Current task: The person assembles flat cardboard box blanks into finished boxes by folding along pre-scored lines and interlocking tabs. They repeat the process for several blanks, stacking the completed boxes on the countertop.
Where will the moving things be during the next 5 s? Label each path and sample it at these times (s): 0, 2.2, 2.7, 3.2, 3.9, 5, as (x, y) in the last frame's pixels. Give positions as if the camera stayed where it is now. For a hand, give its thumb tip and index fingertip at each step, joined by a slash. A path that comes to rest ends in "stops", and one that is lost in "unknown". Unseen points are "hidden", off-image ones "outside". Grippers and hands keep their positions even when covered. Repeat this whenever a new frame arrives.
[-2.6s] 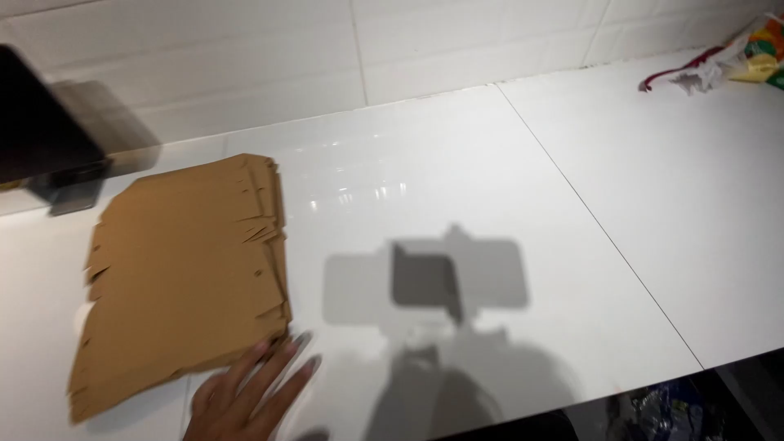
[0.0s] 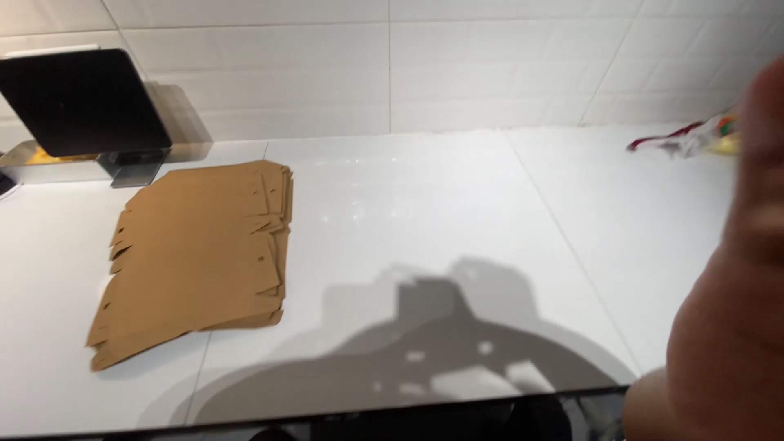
brown cardboard box blank: (194, 257) (194, 257) (180, 232) (181, 242) (345, 52) (407, 177)

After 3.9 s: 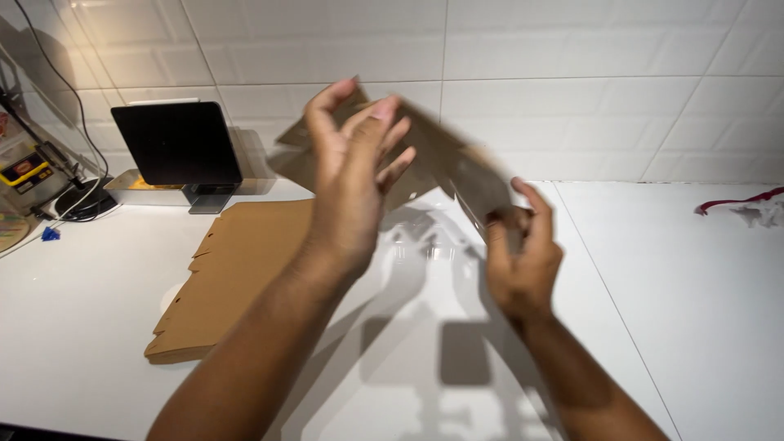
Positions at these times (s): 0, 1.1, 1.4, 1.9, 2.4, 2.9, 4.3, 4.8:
brown cardboard box blank: (416, 153) (459, 244) (449, 247) (442, 245) (432, 243) (430, 244) (559, 233) (564, 229)
left hand: (399, 125)/(353, 97) (466, 276)/(462, 256) (540, 270)/(532, 244) (521, 264)/(528, 264) (510, 258)/(518, 257) (511, 261)/(519, 259) (492, 277)/(497, 273) (510, 253)/(504, 235)
right hand: (493, 226)/(518, 187) (567, 285)/(558, 265) (542, 270)/(542, 262) (548, 296)/(543, 281) (528, 266)/(528, 268) (527, 267)/(525, 267) (609, 251)/(622, 242) (537, 271)/(538, 267)

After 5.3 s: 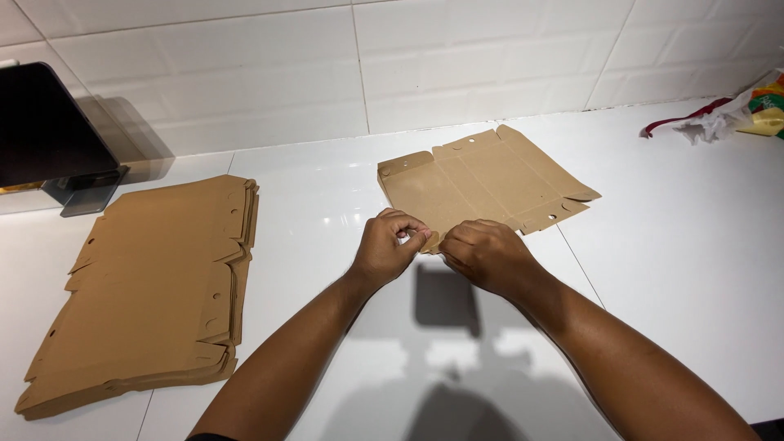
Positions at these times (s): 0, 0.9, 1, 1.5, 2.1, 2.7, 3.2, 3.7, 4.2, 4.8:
brown cardboard box blank: (480, 186) (474, 183) (473, 182) (416, 200) (396, 205) (386, 201) (384, 199) (446, 202) (424, 175) (422, 175)
left hand: (427, 234)/(426, 235) (430, 240)/(434, 241) (432, 253)/(436, 247) (325, 234)/(331, 230) (479, 223)/(469, 202) (454, 221)/(464, 225) (464, 224)/(476, 216) (439, 260)/(452, 251) (472, 221)/(463, 192) (441, 211)/(441, 217)
right hand: (442, 251)/(452, 254) (439, 249)/(442, 256) (439, 251)/(443, 255) (531, 229)/(502, 199) (486, 225)/(483, 207) (483, 233)/(484, 234) (480, 231)/(480, 232) (505, 226)/(532, 144) (468, 231)/(472, 217) (465, 228)/(458, 228)

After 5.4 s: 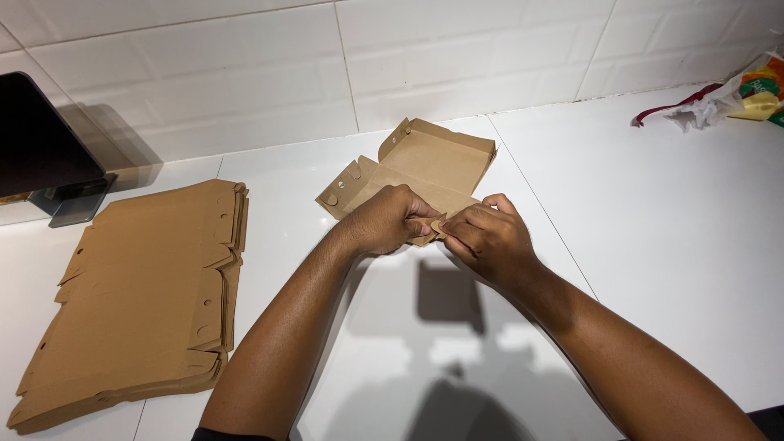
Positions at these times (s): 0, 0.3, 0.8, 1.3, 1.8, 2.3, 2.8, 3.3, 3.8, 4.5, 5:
brown cardboard box blank: (414, 178) (418, 178) (418, 178) (431, 194) (438, 200) (444, 190) (437, 189) (436, 205) (438, 213) (454, 193) (479, 162)
left hand: (426, 231)/(435, 229) (438, 236)/(435, 231) (438, 223)/(433, 232) (372, 212)/(374, 203) (367, 212)/(380, 192) (373, 208)/(388, 175) (390, 186)/(380, 158) (379, 191)/(378, 167) (396, 241)/(393, 199) (424, 177)/(416, 143) (489, 251)/(489, 178)
right hand: (441, 230)/(447, 234) (450, 226)/(459, 234) (445, 231)/(448, 226) (491, 225)/(486, 220) (502, 214)/(508, 209) (501, 216)/(496, 193) (496, 203)/(502, 156) (513, 185)/(495, 168) (525, 195)/(504, 192) (474, 226)/(469, 158) (510, 170)/(464, 176)

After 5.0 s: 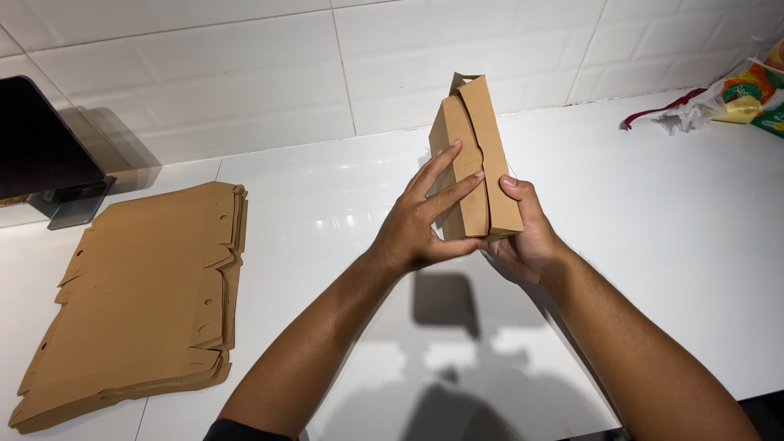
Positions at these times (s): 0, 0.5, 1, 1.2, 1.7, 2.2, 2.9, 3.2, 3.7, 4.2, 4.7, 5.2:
brown cardboard box blank: (474, 159) (480, 148) (433, 178) (403, 167) (499, 103) (498, 122) (509, 124) stops
brown cardboard box blank: (138, 298) (138, 298) (138, 298) (138, 298) (138, 298) (138, 298) (138, 298) (138, 298) (132, 300) (125, 295) (66, 232) (246, 148)
left hand: (485, 246)/(484, 175) (493, 242)/(476, 162) (478, 236)/(466, 171) (453, 195)/(420, 154) (446, 229)/(416, 202) (443, 241)/(416, 198) (372, 206)/(369, 192) (241, 320)/(204, 308) (233, 324)/(190, 313) (187, 295)/(176, 309) (33, 278)/(25, 251) (54, 142)/(60, 168)
right hand: (504, 167)/(460, 174) (500, 190)/(457, 167) (446, 256)/(458, 158) (439, 249)/(443, 173) (535, 129)/(522, 103) (528, 138)/(521, 120) (453, 255)/(468, 213) (452, 252)/(469, 212) (453, 254)/(467, 213) (452, 255)/(467, 214) (454, 255)/(468, 213) (487, 204)/(491, 168)

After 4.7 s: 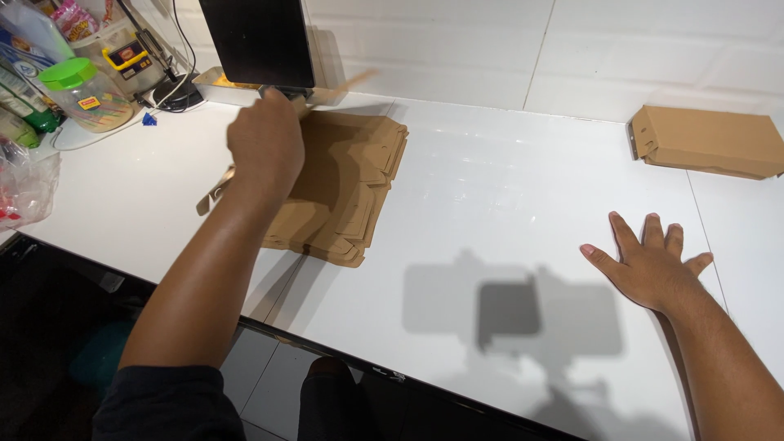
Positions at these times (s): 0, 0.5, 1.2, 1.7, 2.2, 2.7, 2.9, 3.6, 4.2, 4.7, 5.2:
brown cardboard box blank: (294, 113) (453, 80) (505, 181) (513, 179) (509, 176) (516, 182) (521, 183) (522, 180) (511, 179) (525, 175) (532, 183)
left hand: (271, 137)/(273, 116) (347, 35)/(346, 54) (436, 192)/(426, 199) (554, 260)/(542, 269) (523, 246)/(523, 240) (523, 249)/(533, 251) (525, 250)/(534, 252) (521, 254)/(530, 255) (509, 257)/(524, 256) (487, 225)/(503, 198) (487, 238)/(486, 239)
right hand: (584, 247)/(614, 216) (653, 205)/(670, 174) (609, 275)/(587, 243) (554, 251)/(550, 246) (551, 255)/(544, 253) (538, 267)/(549, 270) (537, 270)/(553, 275) (537, 261)/(548, 266) (546, 258)/(537, 258) (567, 251)/(560, 245) (560, 269)/(549, 243)

